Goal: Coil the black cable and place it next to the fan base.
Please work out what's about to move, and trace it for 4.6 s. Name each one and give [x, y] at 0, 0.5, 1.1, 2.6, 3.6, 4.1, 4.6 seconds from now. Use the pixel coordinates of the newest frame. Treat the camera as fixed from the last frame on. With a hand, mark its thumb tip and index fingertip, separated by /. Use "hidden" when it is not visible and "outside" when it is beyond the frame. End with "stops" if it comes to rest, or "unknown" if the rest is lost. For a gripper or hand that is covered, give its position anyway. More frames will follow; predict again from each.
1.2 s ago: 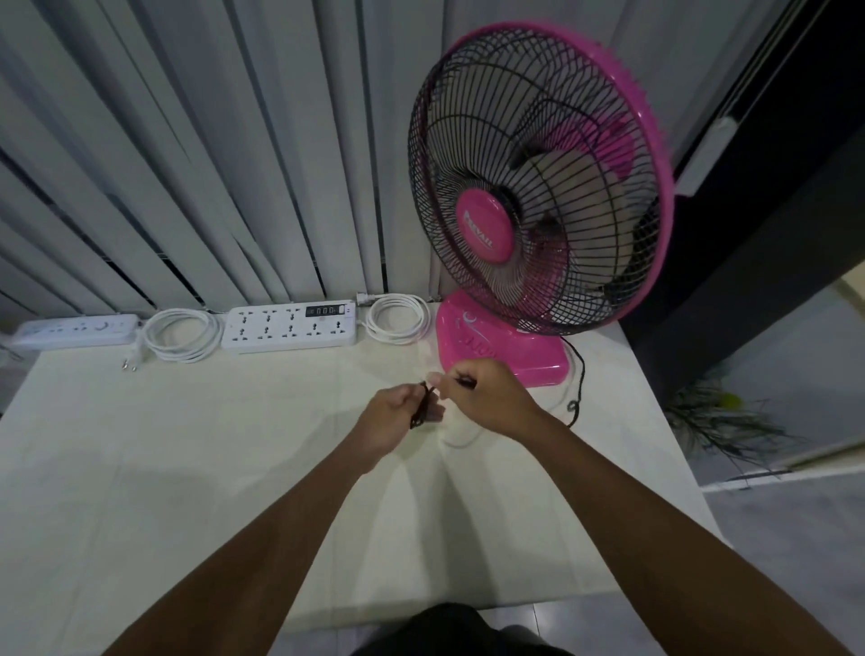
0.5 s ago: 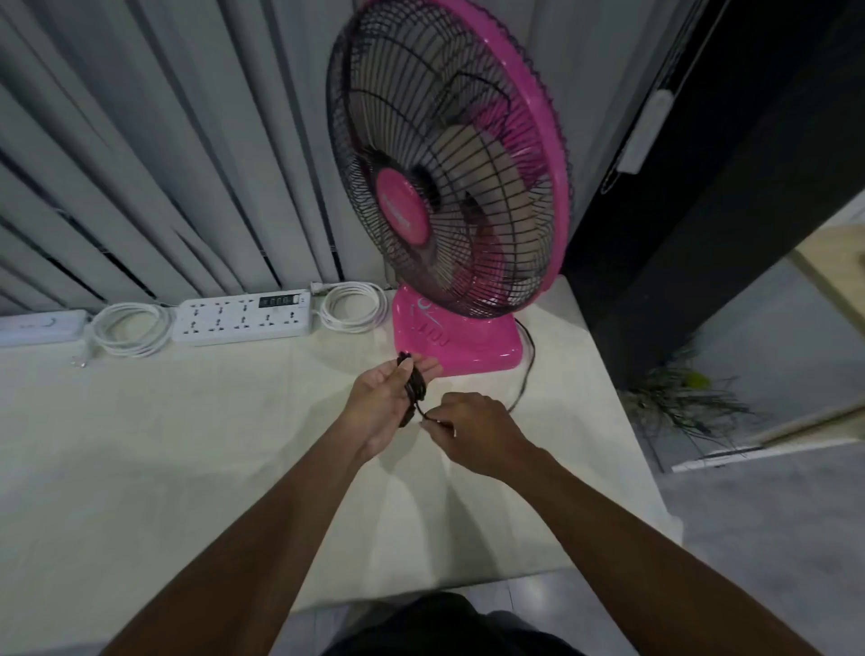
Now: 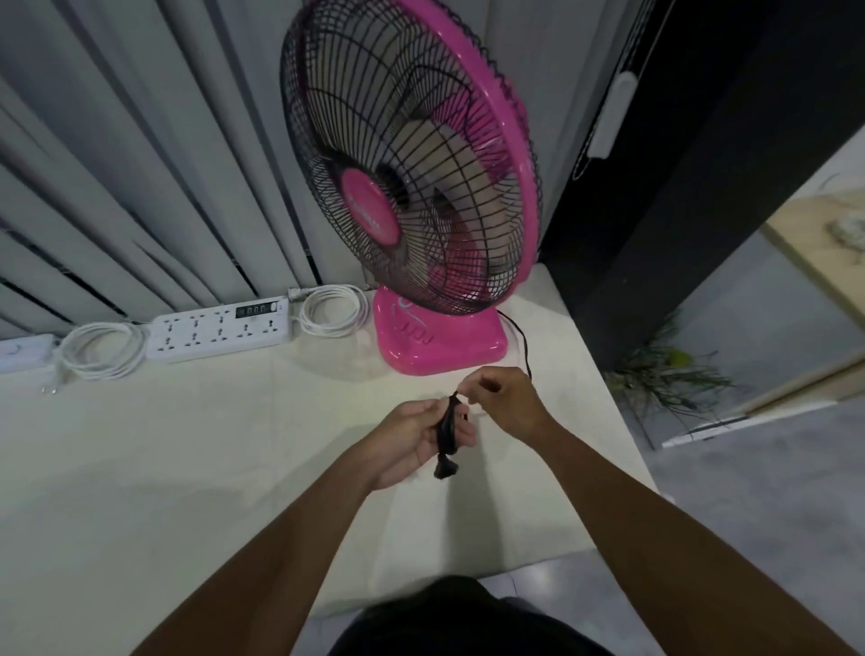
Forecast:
black power cable: [447, 433] [449, 380] [514, 398] [518, 373] [512, 362] [519, 380] [535, 377]
left hand: [447, 399]/[469, 415] [446, 355]/[457, 360] [498, 346]/[531, 367] [506, 366]/[505, 366] [478, 345]/[474, 338] [497, 373]/[496, 382] [530, 379]/[532, 384]
right hand: [460, 387]/[460, 393] [471, 404]/[458, 404] [517, 383]/[505, 370] [518, 359]/[517, 364] [530, 347]/[518, 348] [545, 360]/[534, 362] [560, 386]/[550, 364]

